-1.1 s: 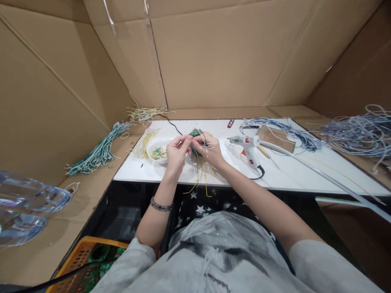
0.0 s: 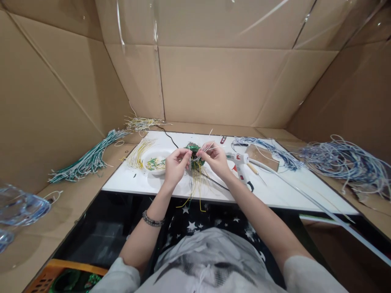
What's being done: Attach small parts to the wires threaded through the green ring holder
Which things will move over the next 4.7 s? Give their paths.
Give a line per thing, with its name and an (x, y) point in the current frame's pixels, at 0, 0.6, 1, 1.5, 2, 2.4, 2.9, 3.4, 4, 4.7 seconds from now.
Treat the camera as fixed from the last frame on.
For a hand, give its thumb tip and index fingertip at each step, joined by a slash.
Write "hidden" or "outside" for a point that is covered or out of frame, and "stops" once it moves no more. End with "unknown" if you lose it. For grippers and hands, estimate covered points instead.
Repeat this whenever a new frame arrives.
left hand: (195, 151)/(191, 154) (197, 152)/(194, 155) (193, 149)/(190, 152) (190, 148)/(187, 151) (189, 147)/(186, 150) (189, 148)/(186, 151) (188, 147)/(185, 150) (188, 147)/(185, 150) (191, 150)/(189, 154) (198, 153)/(194, 156)
right hand: (196, 151)/(203, 151) (195, 155)/(200, 154) (196, 154)/(198, 155) (198, 166)/(197, 169) (193, 169)/(191, 173) (193, 158)/(196, 163) (194, 164)/(194, 167) (195, 165)/(195, 168) (191, 162)/(199, 163) (192, 158)/(195, 161)

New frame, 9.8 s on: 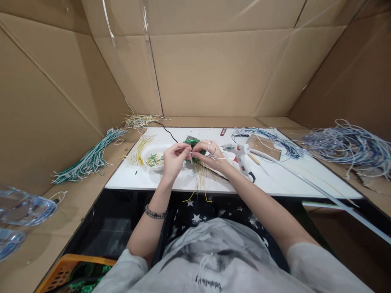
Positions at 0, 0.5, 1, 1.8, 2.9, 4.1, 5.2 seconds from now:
right hand: (191, 152)/(194, 157) (194, 153)/(195, 158) (194, 154)/(196, 159) (194, 155)/(195, 160) (193, 150)/(199, 150) (191, 152)/(198, 160) (194, 149)/(196, 149)

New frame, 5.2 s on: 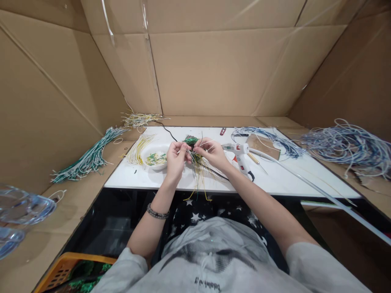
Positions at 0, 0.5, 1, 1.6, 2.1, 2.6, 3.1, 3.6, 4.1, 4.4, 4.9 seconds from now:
right hand: (193, 149)/(195, 149) (195, 153)/(197, 157) (192, 152)/(196, 159) (192, 152)/(195, 159) (193, 155)/(198, 162) (194, 155)/(198, 162) (193, 155)/(197, 162) (191, 152)/(197, 151) (192, 151)/(198, 152) (195, 158)/(198, 159) (196, 162)/(199, 162)

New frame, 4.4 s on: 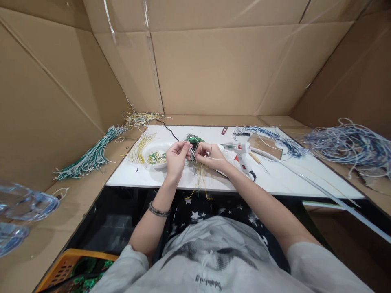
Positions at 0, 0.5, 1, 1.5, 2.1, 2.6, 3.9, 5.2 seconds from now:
right hand: (196, 157)/(199, 158) (197, 161)/(200, 161) (196, 159)/(199, 158) (196, 148)/(199, 150) (197, 154)/(202, 159) (195, 156)/(202, 160) (199, 157)/(202, 160) (195, 153)/(196, 157)

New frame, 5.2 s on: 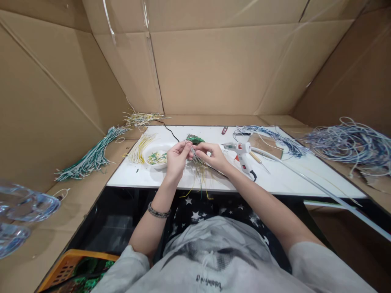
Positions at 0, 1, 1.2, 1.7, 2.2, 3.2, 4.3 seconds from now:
left hand: (195, 141)/(192, 144) (199, 150)/(198, 152) (200, 152)/(197, 153) (198, 156)/(193, 157) (191, 154)/(188, 152) (196, 155)/(193, 156) (186, 154)/(194, 153)
right hand: (196, 153)/(197, 157) (193, 152)/(192, 159) (192, 155)/(192, 160) (190, 159)/(190, 161) (188, 159)/(190, 161) (188, 157)/(191, 163) (190, 154)/(194, 161)

